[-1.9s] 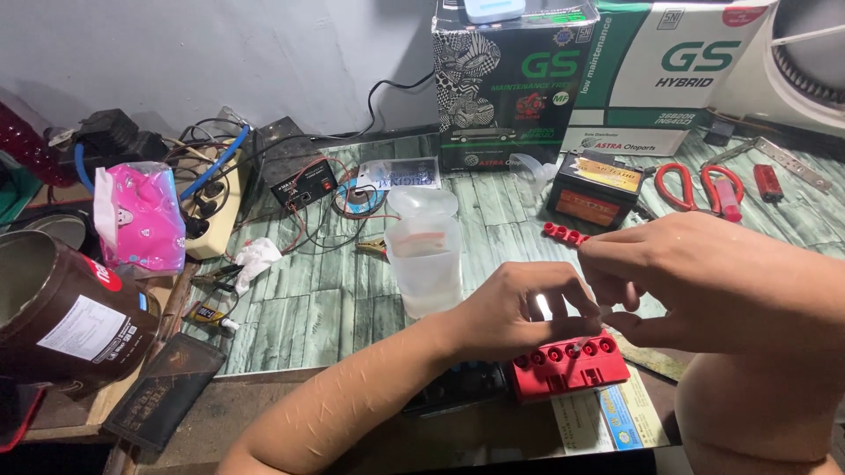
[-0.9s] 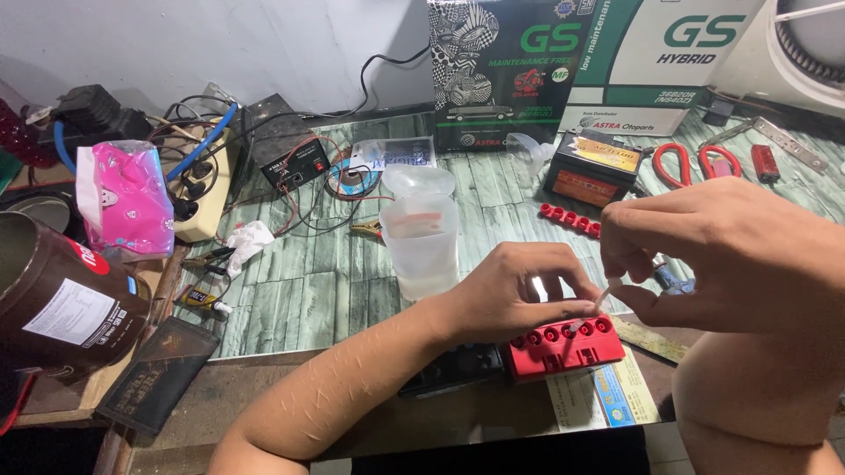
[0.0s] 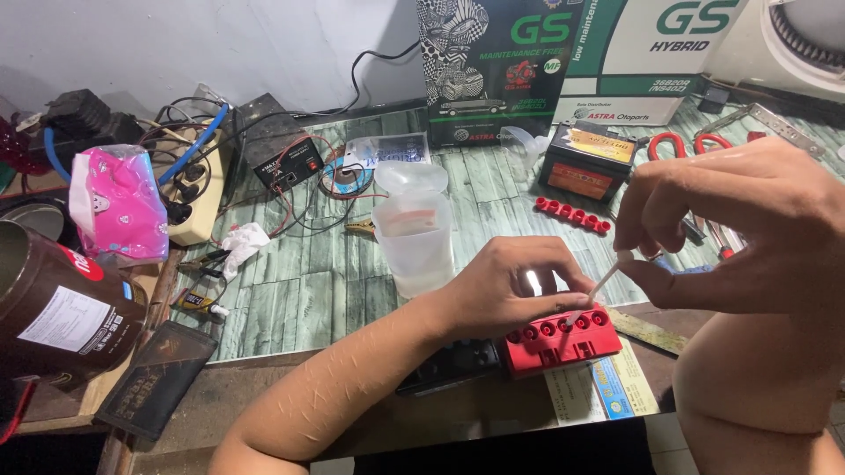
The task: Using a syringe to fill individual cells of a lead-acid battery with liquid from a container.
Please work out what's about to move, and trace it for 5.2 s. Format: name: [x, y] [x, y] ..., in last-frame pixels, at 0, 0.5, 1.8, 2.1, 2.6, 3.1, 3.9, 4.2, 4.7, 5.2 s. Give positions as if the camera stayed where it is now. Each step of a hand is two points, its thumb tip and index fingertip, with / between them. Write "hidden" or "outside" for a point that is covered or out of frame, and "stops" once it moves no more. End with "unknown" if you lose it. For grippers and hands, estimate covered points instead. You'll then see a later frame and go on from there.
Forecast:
thin clear syringe: [586, 302] [571, 264] [383, 159] [396, 161] [412, 182] [586, 254] [579, 256] [577, 269] [584, 315] [581, 308]
left hand: [586, 307]/[590, 293] [565, 278]/[555, 211] [385, 155]/[342, 59] [392, 147]/[379, 104] [415, 163]/[421, 140] [597, 252]/[572, 185] [582, 253]/[564, 194] [589, 268]/[573, 196] [591, 318]/[581, 297] [585, 313]/[588, 291]
right hand: [611, 246]/[668, 244] [611, 258]/[660, 230] [619, 202]/[655, 164] [602, 240]/[606, 203] [594, 238]/[602, 194] [606, 246]/[594, 222] [570, 239]/[592, 219] [579, 241]/[601, 241] [598, 306]/[590, 311] [593, 299]/[607, 302]

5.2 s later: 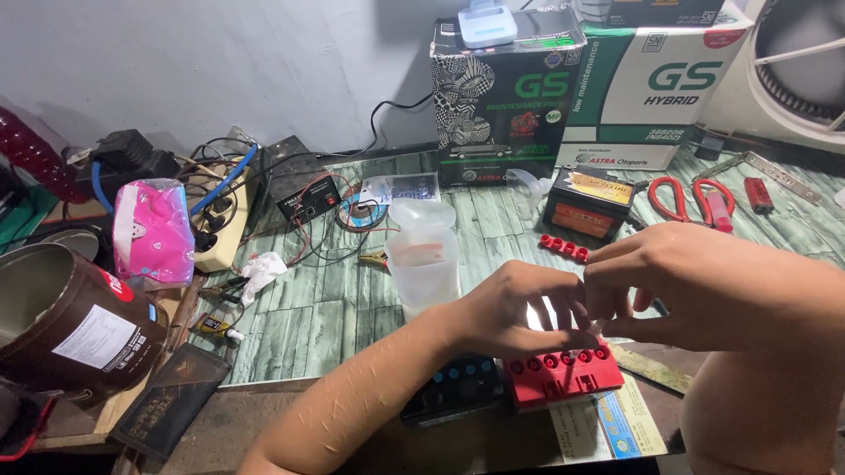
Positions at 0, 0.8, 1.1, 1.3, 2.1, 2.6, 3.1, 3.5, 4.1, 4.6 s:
thin clear syringe: [582, 339] [580, 340] [583, 341] [584, 341] [586, 333] [584, 333] [583, 332] [573, 298] [396, 182] [408, 192]
left hand: [586, 344]/[588, 323] [586, 334]/[589, 328] [582, 330]/[598, 326] [588, 337]/[598, 323] [591, 333]/[595, 328] [591, 334]/[594, 327] [589, 334]/[593, 326] [581, 307]/[574, 219] [398, 164]/[333, 90] [411, 170]/[401, 159]
right hand: [594, 331]/[607, 334] [584, 332]/[602, 332] [596, 325]/[604, 332] [609, 320]/[610, 324] [625, 305]/[631, 290] [608, 285]/[629, 285] [608, 278]/[650, 265] [615, 256]/[635, 228] [619, 234]/[650, 162] [608, 238]/[630, 176]

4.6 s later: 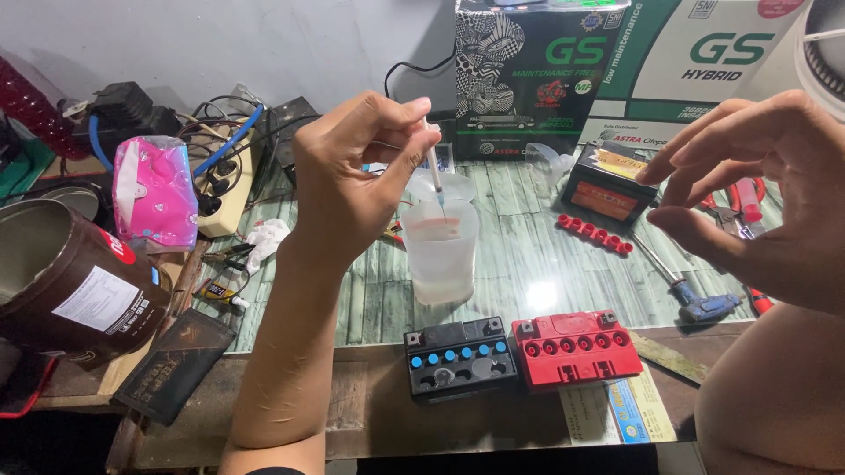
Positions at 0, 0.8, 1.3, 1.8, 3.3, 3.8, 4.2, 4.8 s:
thin clear syringe: [432, 158] [547, 294] [600, 316] [605, 312] [592, 317] [573, 333] hidden hidden
left hand: [436, 134]/[426, 120] [572, 287]/[572, 259] [619, 319]/[621, 298] [623, 313]/[625, 295] [590, 303]/[617, 283] [583, 319]/[605, 294] [558, 299]/[589, 291] [563, 294]/[593, 284]
right hand: [650, 220]/[686, 151] [545, 314]/[565, 298] [563, 323]/[587, 323] [562, 326]/[588, 315] [582, 325]/[562, 303] [581, 332]/[568, 317] [587, 320]/[580, 313] [605, 314]/[605, 311]

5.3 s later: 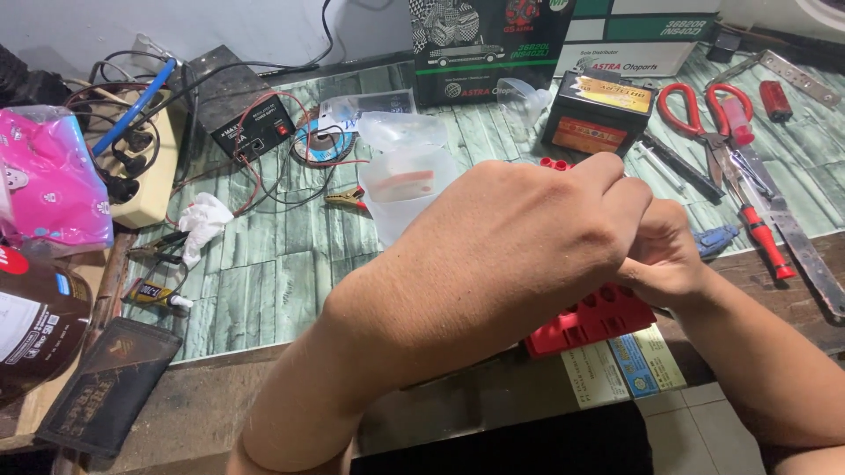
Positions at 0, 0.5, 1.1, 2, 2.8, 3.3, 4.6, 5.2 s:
thin clear syringe: hidden hidden hidden [593, 175] [466, 101] [460, 91] outside outside
small black battery with blue caps: [460, 357] [460, 357] [460, 357] [460, 357] [460, 357] [460, 357] [477, 331] [395, 344]
left hand: [548, 244]/[597, 237] [580, 221]/[601, 224] [602, 211]/[616, 215] [602, 100]/[760, 6] [485, 72]/outside [474, 52]/outside [492, 368]/[489, 269] [432, 364]/[404, 294]
right hand: [606, 261]/[602, 260] [617, 261]/[612, 265] [629, 250]/[620, 252] [613, 175]/[606, 149] [487, 78]/[485, 75] [472, 64]/[468, 71] outside outside

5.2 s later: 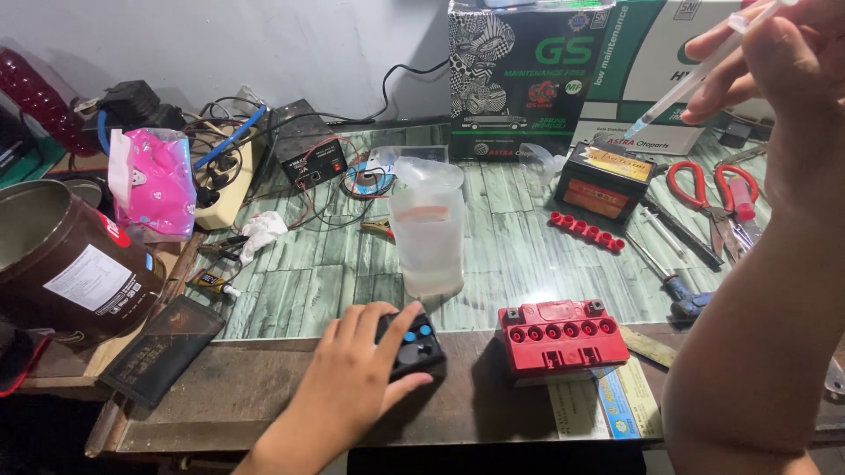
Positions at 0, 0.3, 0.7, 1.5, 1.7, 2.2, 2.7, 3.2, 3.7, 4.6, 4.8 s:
thin clear syringe: [695, 77] [667, 114] [670, 121] [652, 182] [622, 205] [562, 272] [540, 269] [535, 269] [534, 270] [526, 284] [521, 283]
small black battery with blue caps: [396, 343] [327, 312] [321, 270] [302, 249] stops
small red battery: [562, 340] [562, 340] [562, 340] [542, 331] [531, 327] [523, 326] stops
left hand: [428, 375]/[412, 308] [352, 320]/[330, 267] [341, 246]/[306, 206] [522, 377]/[504, 326] [506, 369]/[501, 308] [500, 300]/[447, 273] [490, 288]/[467, 276] [460, 283]/[449, 280] [460, 273]/[440, 274] [538, 304]/[512, 309] [530, 302]/[529, 298]
right hand: [762, 28]/[731, 12] [714, 67]/[729, 55] [692, 74]/[727, 93] [653, 160]/[674, 111] [637, 190]/[652, 163] [574, 268]/[578, 251] [551, 264]/[560, 241] [544, 258]/[561, 240] [548, 263]/[554, 245] [523, 273]/[542, 281] [522, 280]/[540, 288]

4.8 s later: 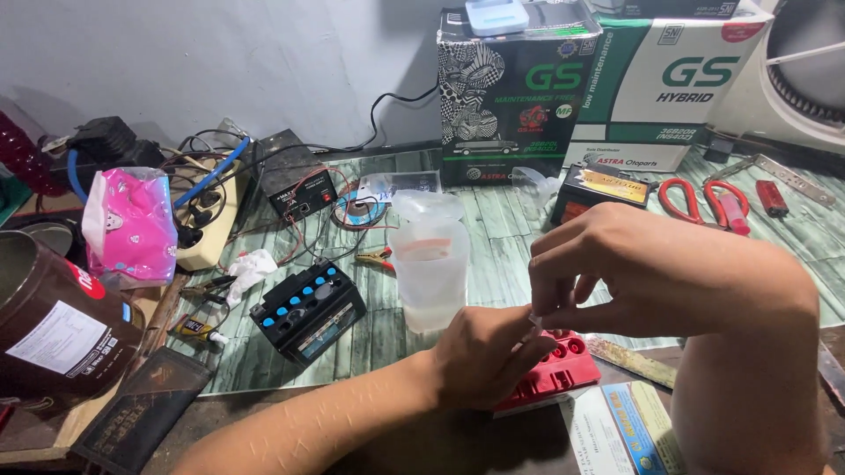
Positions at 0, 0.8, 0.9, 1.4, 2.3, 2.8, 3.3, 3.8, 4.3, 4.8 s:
thin clear syringe: [536, 323] [541, 316] [541, 317] [542, 320] [548, 324] [547, 327] [549, 302] [507, 182] [404, 167] [422, 166]
left hand: [546, 341]/[542, 335] [550, 336]/[526, 348] [550, 335]/[530, 346] [551, 337]/[532, 344] [556, 342]/[527, 349] [557, 348]/[527, 352] [551, 317]/[540, 305] [528, 212]/[458, 49] [410, 152]/[322, 17] [423, 138]/[410, 98]
right hand: [540, 322]/[559, 330] [553, 323]/[564, 314] [553, 321]/[566, 311] [554, 314]/[567, 305] [574, 281]/[626, 281] [576, 273]/[617, 265] [582, 235]/[617, 213] [695, 125]/[726, 49] [619, 145]/[664, 69] [586, 163]/[623, 88]

